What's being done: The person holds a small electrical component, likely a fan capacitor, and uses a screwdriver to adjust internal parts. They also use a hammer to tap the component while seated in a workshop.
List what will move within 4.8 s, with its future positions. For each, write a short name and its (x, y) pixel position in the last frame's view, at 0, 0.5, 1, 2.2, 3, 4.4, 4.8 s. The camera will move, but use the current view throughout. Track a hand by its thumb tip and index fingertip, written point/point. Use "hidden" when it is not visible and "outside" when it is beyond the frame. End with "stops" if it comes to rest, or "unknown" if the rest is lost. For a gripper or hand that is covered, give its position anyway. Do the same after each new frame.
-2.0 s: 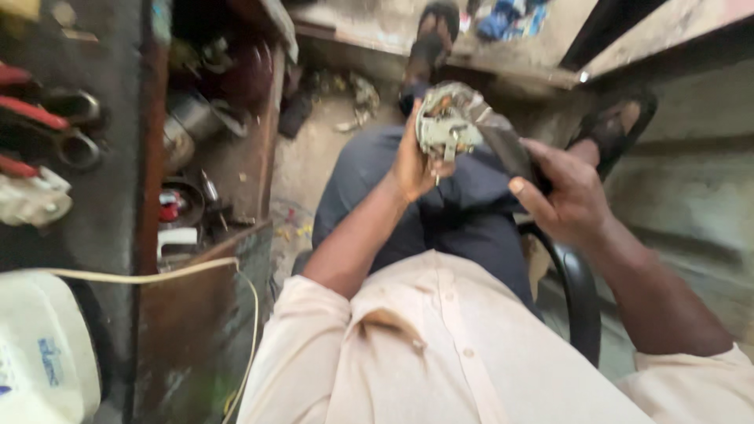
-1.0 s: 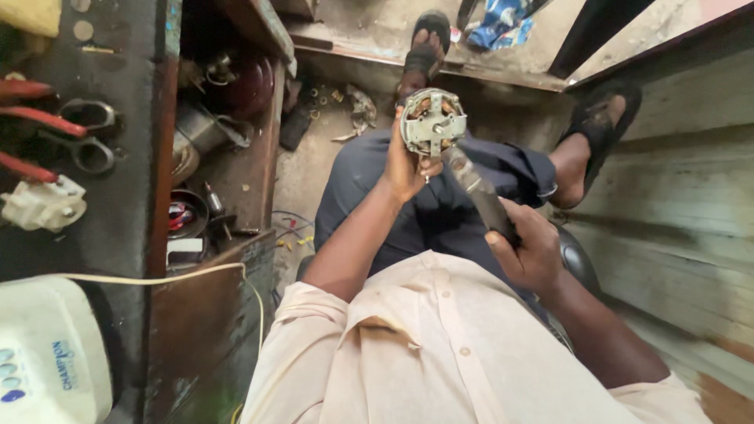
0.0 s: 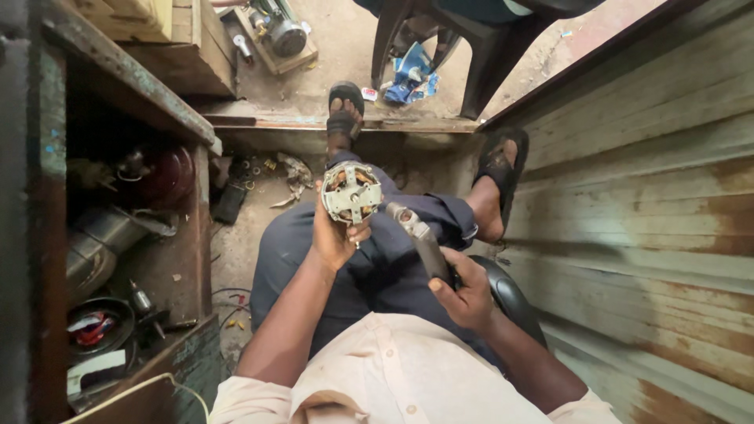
small metal fan motor: (351, 193) (357, 205) (359, 196) (357, 178) (371, 185) (402, 182) (386, 181)
dark-handled hammer: (429, 250) (424, 202) (438, 227) (417, 237) (433, 218) (155, 286) outside
left hand: (316, 184)/(366, 187) (320, 196)/(361, 193) (322, 186)/(362, 184) (318, 175)/(366, 178) (333, 182)/(372, 183) (315, 178)/(350, 183) (305, 182)/(342, 189)
right hand: (433, 281)/(434, 252) (430, 239)/(433, 208) (437, 269)/(447, 235) (430, 255)/(435, 232) (445, 242)/(451, 218) (205, 309)/(176, 254) (259, 235)/(244, 227)

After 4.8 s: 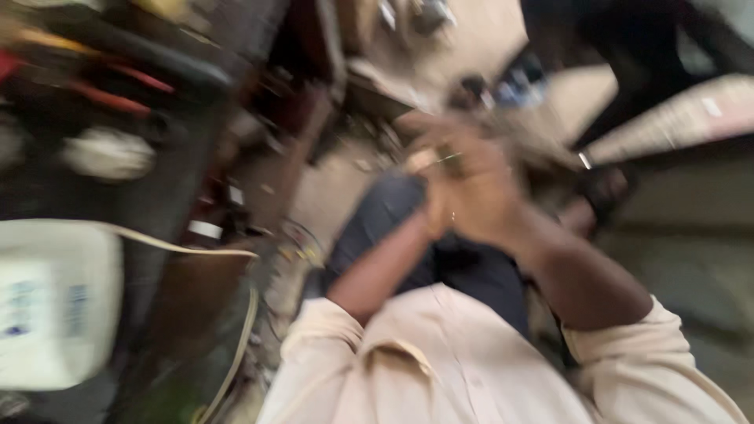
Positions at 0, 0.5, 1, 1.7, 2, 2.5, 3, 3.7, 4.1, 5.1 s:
small metal fan motor: (511, 187) (495, 176) (493, 178) (495, 181) (497, 179) (500, 183) (501, 184) (476, 191) (486, 193) (490, 192)
green-handled screwdriver: (448, 157) (557, 239) (586, 204) (566, 190) (569, 185) (564, 190) (576, 197) (557, 199) (565, 195) hidden
left hand: (438, 153)/(466, 175) (463, 164)/(490, 186) (462, 167)/(489, 188) (466, 166)/(494, 189) (468, 166)/(492, 187) (472, 170)/(492, 193) (471, 172)/(502, 172) (448, 164)/(488, 169) (462, 165)/(494, 172) (465, 164)/(497, 176)
right hand: (430, 167)/(423, 155) (564, 242)/(600, 222) (593, 205)/(632, 197) (570, 190)/(599, 175) (575, 181)/(596, 172) (573, 193)/(583, 175) (591, 200)/(598, 184) (565, 204)/(580, 192) (562, 205)/(585, 188) (505, 229)/(557, 180)

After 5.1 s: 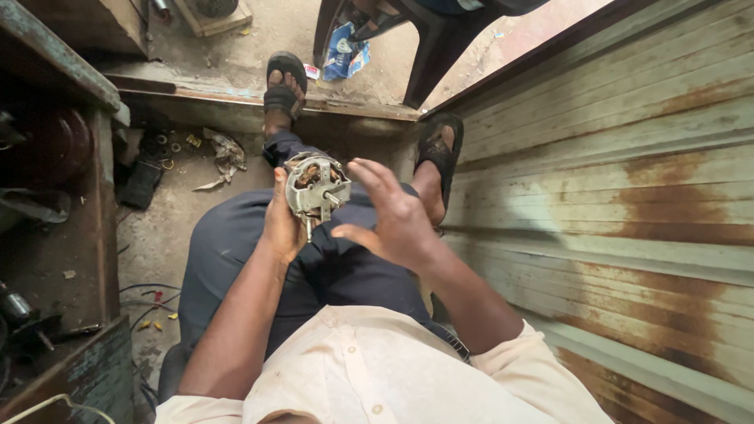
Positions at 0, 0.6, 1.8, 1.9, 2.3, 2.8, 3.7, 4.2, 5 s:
green-handled screwdriver: hidden hidden hidden hidden hidden (392, 233) (381, 181) stops
left hand: (273, 172)/(317, 165) (280, 173)/(320, 167) (291, 178)/(313, 163) (292, 181)/(317, 164) (273, 173)/(320, 164) (270, 170)/(312, 162) (281, 170)/(317, 164) (283, 169)/(318, 162) (287, 170)/(320, 163)
right hand: (338, 233)/(358, 165) (320, 230)/(336, 157) (328, 224)/(343, 162) (327, 226)/(338, 163) (353, 196)/(360, 152) (398, 224)/(415, 181) (387, 181)/(404, 156) (387, 179)/(403, 154) (386, 173)/(403, 155)

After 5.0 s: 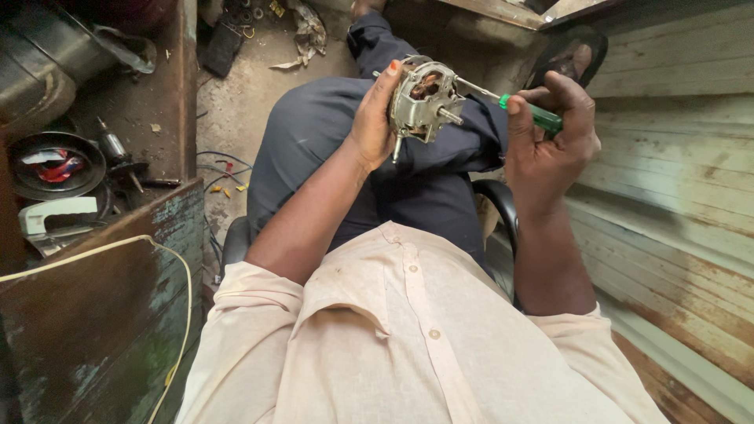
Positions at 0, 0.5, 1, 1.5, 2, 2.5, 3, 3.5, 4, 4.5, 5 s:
green-handled screwdriver: (508, 104) (509, 97) (512, 91) (510, 89) (519, 90) (510, 85) (509, 82) (504, 89) (523, 92) (518, 87) (516, 91)
right hand: (514, 95)/(546, 76) (512, 96)/(548, 65) (516, 96)/(552, 58) (519, 99)/(541, 72) (523, 104)/(552, 65) (505, 98)/(526, 60) (510, 89)/(534, 58) (508, 80)/(529, 61) (504, 82)/(546, 53) (507, 89)/(554, 53) (509, 100)/(545, 66)

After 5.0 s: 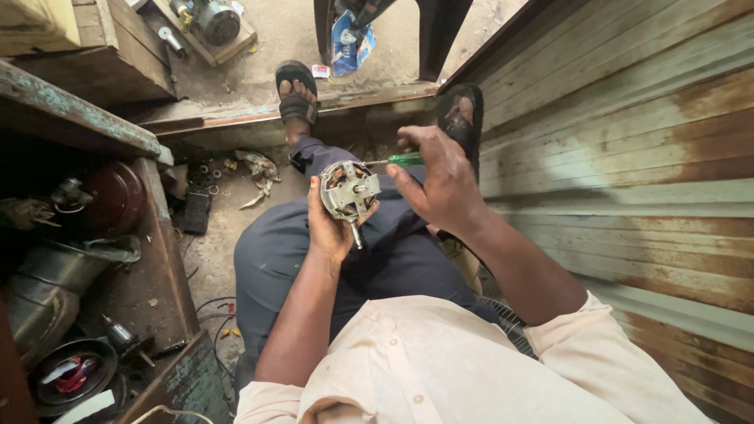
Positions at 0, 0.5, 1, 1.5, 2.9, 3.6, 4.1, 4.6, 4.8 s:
small metal fan motor: (349, 191) (356, 185) (352, 190) (353, 187) (376, 181) (379, 184) (371, 185) stops
green-handled screwdriver: (395, 159) (401, 151) (401, 169) (390, 217) (393, 208) (400, 199) (387, 205) (384, 208) (391, 204)
left hand: (310, 179)/(345, 167) (317, 170)/(355, 159) (308, 181)/(346, 166) (314, 174)/(352, 165) (338, 167)/(374, 160) (345, 166)/(381, 160) (337, 166)/(371, 161) stops
right hand: (394, 166)/(403, 134) (403, 156)/(412, 126) (403, 168)/(416, 145) (394, 223)/(404, 189) (399, 209)/(413, 180) (399, 206)/(410, 176) (387, 214)/(394, 190) (391, 221)/(385, 197) (385, 209)/(394, 190)

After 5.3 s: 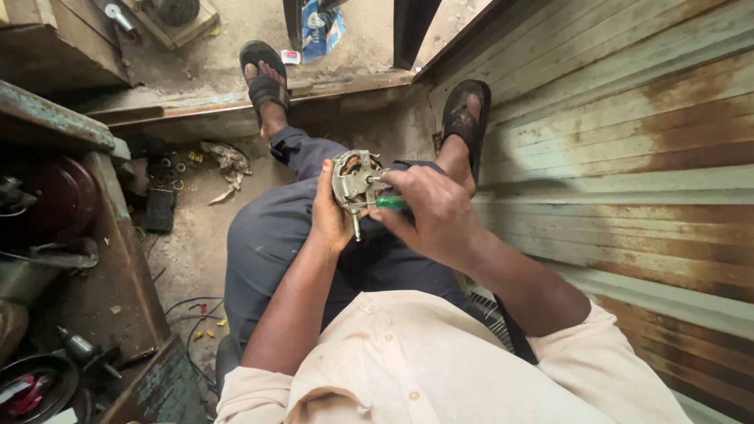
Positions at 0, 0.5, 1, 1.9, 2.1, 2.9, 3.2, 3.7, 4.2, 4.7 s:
small metal fan motor: (358, 180) (358, 186) (361, 183) (361, 187) (358, 185) (354, 186) (357, 191) (395, 241) (381, 236) (351, 176)
green-handled screwdriver: (383, 201) (381, 203) (378, 209) (387, 205) (384, 203) (382, 207) (405, 251) (462, 361) (436, 344) hidden
left hand: (323, 167)/(360, 163) (322, 167)/(359, 162) (324, 168)/(361, 162) (326, 165)/(362, 161) (325, 166)/(359, 161) (321, 165)/(358, 162) (322, 169)/(362, 167) (348, 214)/(406, 205) (337, 213)/(390, 206) (314, 161)/(350, 153)
right hand: (381, 215)/(388, 185) (385, 214)/(384, 187) (390, 214)/(384, 197) (391, 199)/(393, 183) (395, 213)/(387, 192) (382, 204)/(386, 189) (389, 228)/(391, 210) (461, 349)/(475, 343) (437, 331)/(445, 326) (370, 202)/(372, 186)

